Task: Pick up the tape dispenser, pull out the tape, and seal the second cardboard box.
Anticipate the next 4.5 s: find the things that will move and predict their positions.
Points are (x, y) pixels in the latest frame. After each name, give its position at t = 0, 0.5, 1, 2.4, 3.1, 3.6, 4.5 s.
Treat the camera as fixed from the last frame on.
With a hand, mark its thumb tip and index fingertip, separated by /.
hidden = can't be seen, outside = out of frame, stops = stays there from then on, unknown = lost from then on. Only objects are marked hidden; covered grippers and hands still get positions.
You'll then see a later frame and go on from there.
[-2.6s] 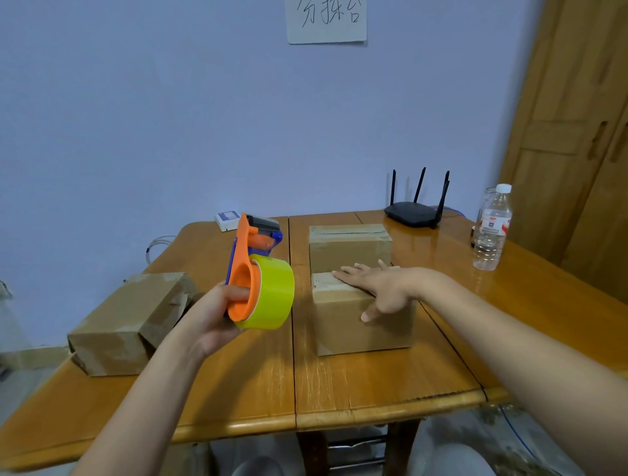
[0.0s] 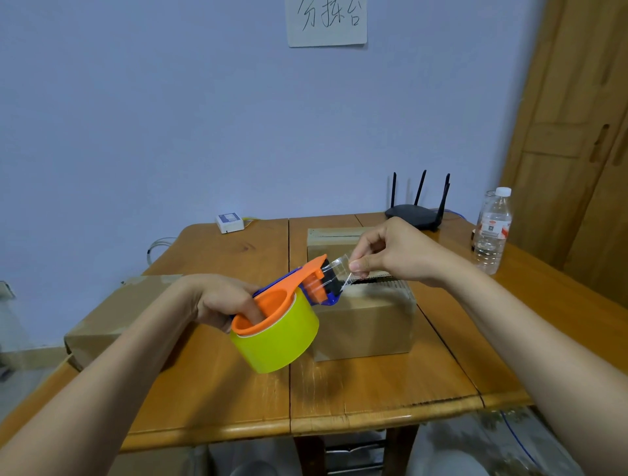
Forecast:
orange tape dispenser with yellow tape roll: (280, 316) (243, 328) (230, 324) (286, 253) (331, 239) (363, 231) (355, 232)
left hand: (266, 318)/(281, 310) (220, 347)/(226, 334) (214, 329)/(220, 324) (267, 236)/(289, 219) (326, 214)/(336, 210) (363, 202)/(377, 200) (357, 207)/(364, 202)
right hand: (350, 265)/(353, 267) (380, 246)/(384, 247) (381, 265)/(372, 265) (411, 263)/(414, 259) (426, 286)/(427, 281) (415, 300)/(421, 295) (400, 304)/(415, 298)

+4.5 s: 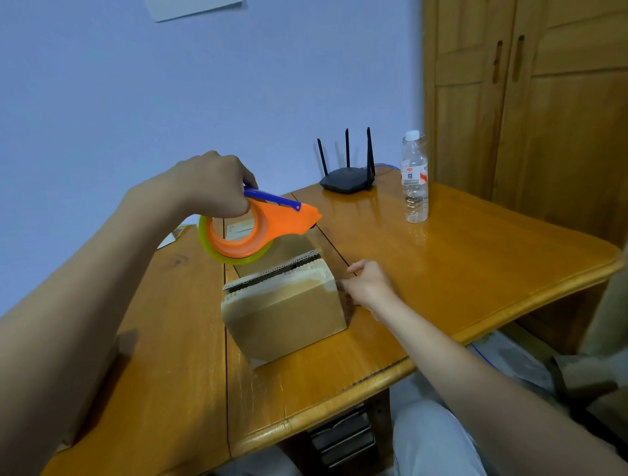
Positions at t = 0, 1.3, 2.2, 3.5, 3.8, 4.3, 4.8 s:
orange tape dispenser with yellow tape roll: (253, 224) (253, 222) (228, 270) (230, 272) (215, 280) (204, 292) (208, 293)
brown cardboard box: (283, 309) (283, 309) (272, 316) stops
left hand: (243, 196)/(256, 187) (243, 193)/(254, 188) (208, 249)/(228, 234) (202, 260)/(220, 247) (186, 260)/(204, 250) (175, 277)/(195, 269) (184, 275)/(199, 266)
right hand: (332, 281)/(345, 271) (334, 259)/(332, 285) (298, 284)/(299, 249) (285, 283)/(287, 258) (285, 282)/(289, 255) (283, 284)/(288, 259) (267, 292)/(270, 274)

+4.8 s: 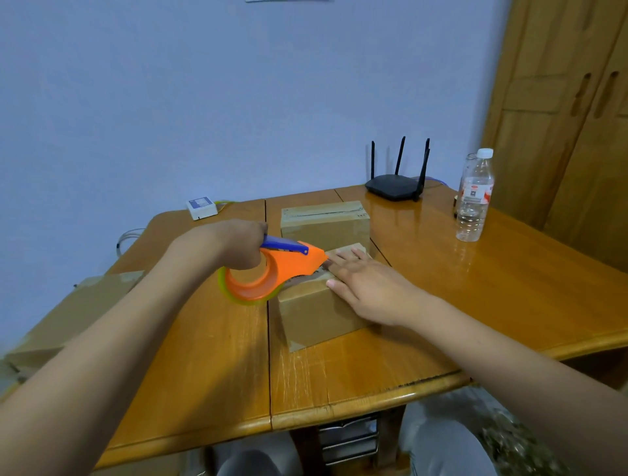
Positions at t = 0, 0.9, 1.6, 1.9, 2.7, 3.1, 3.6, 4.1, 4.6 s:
orange tape dispenser with yellow tape roll: (269, 268) (245, 282) (247, 284) (248, 286) (216, 318) (220, 319) (212, 318) (209, 320) (183, 336)
left hand: (252, 246)/(264, 241) (216, 268)/(235, 256) (218, 275)/(237, 265) (221, 278)/(238, 265) (178, 311)/(196, 302) (185, 314)/(201, 305) (177, 321)/(192, 309) (174, 325)/(190, 311) (153, 336)/(171, 318)
right hand: (329, 279)/(327, 263) (320, 285)/(310, 261) (302, 296)/(303, 263) (299, 296)/(298, 268) (286, 304)/(283, 271) (283, 311)/(270, 273) (284, 307)/(271, 270) stops

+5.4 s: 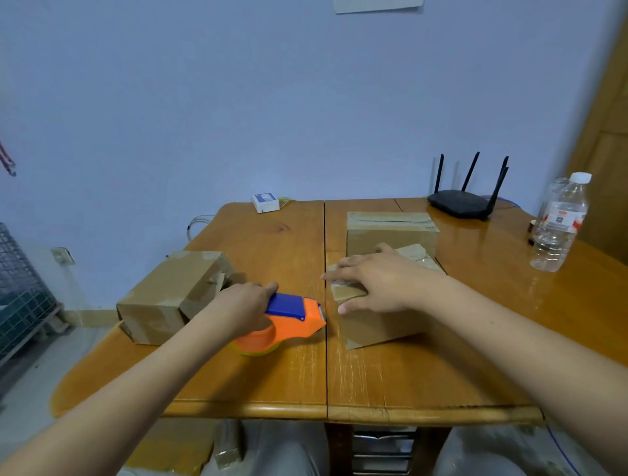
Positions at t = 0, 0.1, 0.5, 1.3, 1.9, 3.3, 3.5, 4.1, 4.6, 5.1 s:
orange tape dispenser with yellow tape roll: (276, 322) (276, 322) (283, 322) (292, 310) (260, 289) (329, 272) (320, 263) (322, 286) (316, 278) (336, 289)
brown cardboard box: (385, 302) (383, 301) (390, 305) (392, 305) (393, 306) (392, 289) (397, 275) (393, 302) stops
left hand: (263, 309)/(269, 300) (263, 307)/(271, 298) (270, 304)/(281, 295) (282, 288)/(298, 281) (244, 291)/(257, 289) (331, 293)/(333, 277) (326, 284)/(324, 265) (326, 304)/(327, 286) (319, 297)/(321, 277) (334, 306)/(339, 289)
right hand: (336, 306)/(321, 271) (335, 307)/(320, 274) (350, 316)/(329, 277) (350, 315)/(334, 281) (347, 290)/(340, 244) (447, 241)/(431, 271) (464, 232)/(447, 252) (439, 271)/(444, 263) (418, 264)/(425, 265) (429, 269)/(420, 275)

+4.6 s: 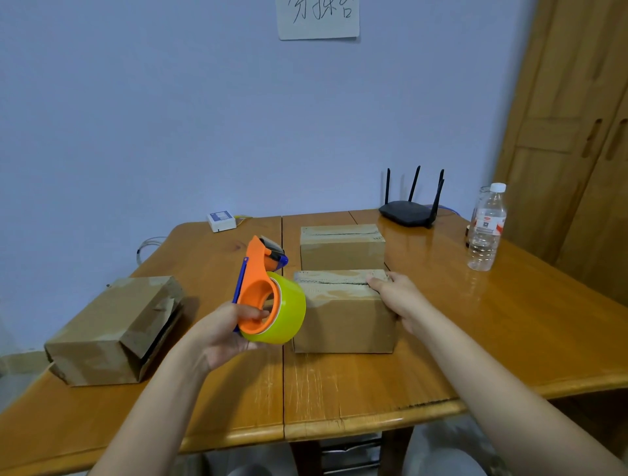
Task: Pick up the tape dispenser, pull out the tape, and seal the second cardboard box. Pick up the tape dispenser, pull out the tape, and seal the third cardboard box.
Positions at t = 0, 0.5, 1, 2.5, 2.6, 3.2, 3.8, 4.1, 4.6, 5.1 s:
orange tape dispenser with yellow tape roll: (268, 295) (287, 304) (279, 293) (314, 295) (315, 288) (318, 266) (273, 252) (131, 254) (63, 327) (193, 313)
brown cardboard box: (344, 311) (347, 312) (345, 313) (355, 295) (355, 288) (352, 264) (341, 265) (340, 259) stops
brown cardboard box with torn patches: (116, 330) (116, 330) (116, 330) (116, 330) (116, 330) (116, 330) (116, 330) (116, 330) (117, 335) (244, 312)
left hand: (271, 314)/(273, 294) (285, 321)/(292, 304) (280, 312)/(284, 292) (308, 312)/(311, 296) (310, 305)/(312, 290) (312, 282)/(311, 270) (259, 264)/(260, 256) (116, 273)/(125, 260) (48, 349)/(59, 337) (182, 333)/(202, 311)
right hand: (366, 274)/(373, 274) (377, 277)/(370, 284) (393, 262)/(380, 270) (364, 295)/(379, 275) (363, 290)/(379, 268) (359, 269)/(374, 249) (346, 261)/(385, 237) (231, 282)/(256, 278) (134, 321)/(161, 328) (266, 262)/(278, 284)

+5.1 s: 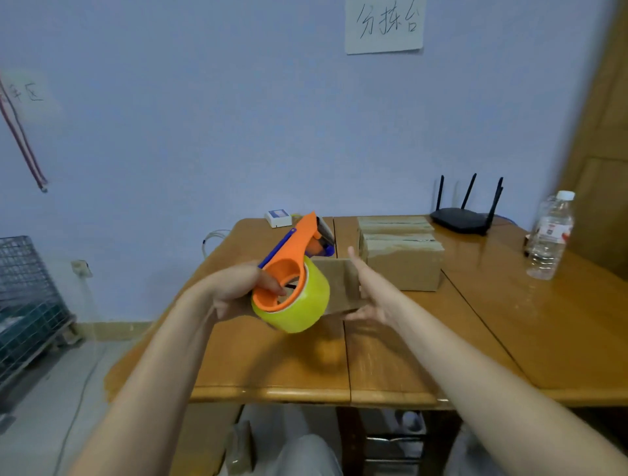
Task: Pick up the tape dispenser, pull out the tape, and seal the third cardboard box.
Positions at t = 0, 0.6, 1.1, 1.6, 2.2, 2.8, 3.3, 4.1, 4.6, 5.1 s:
orange tape dispenser with yellow tape roll: (292, 281) (338, 266) (368, 286) (355, 295) (353, 296) (352, 301) (322, 301) (335, 270) (364, 243) (366, 245)
brown cardboard box with torn patches: (326, 288) (408, 298) (419, 306) (423, 308) stops
left hand: (285, 295)/(298, 281) (335, 281)/(342, 265) (365, 298)/(370, 285) (356, 304)/(357, 295) (354, 300)/(357, 294) (343, 311)/(352, 305) (312, 299)/(321, 297) (319, 260)/(343, 252) (339, 233)/(365, 219) (344, 239)/(369, 219)
right hand: (342, 249)/(346, 271) (441, 299)/(433, 268) (410, 301)/(411, 258) (400, 294)/(395, 269) (399, 264)/(405, 250) (417, 256)/(426, 257) (446, 268)/(439, 269) (448, 253)/(444, 260) (465, 255)/(461, 254) (468, 249)/(465, 249)

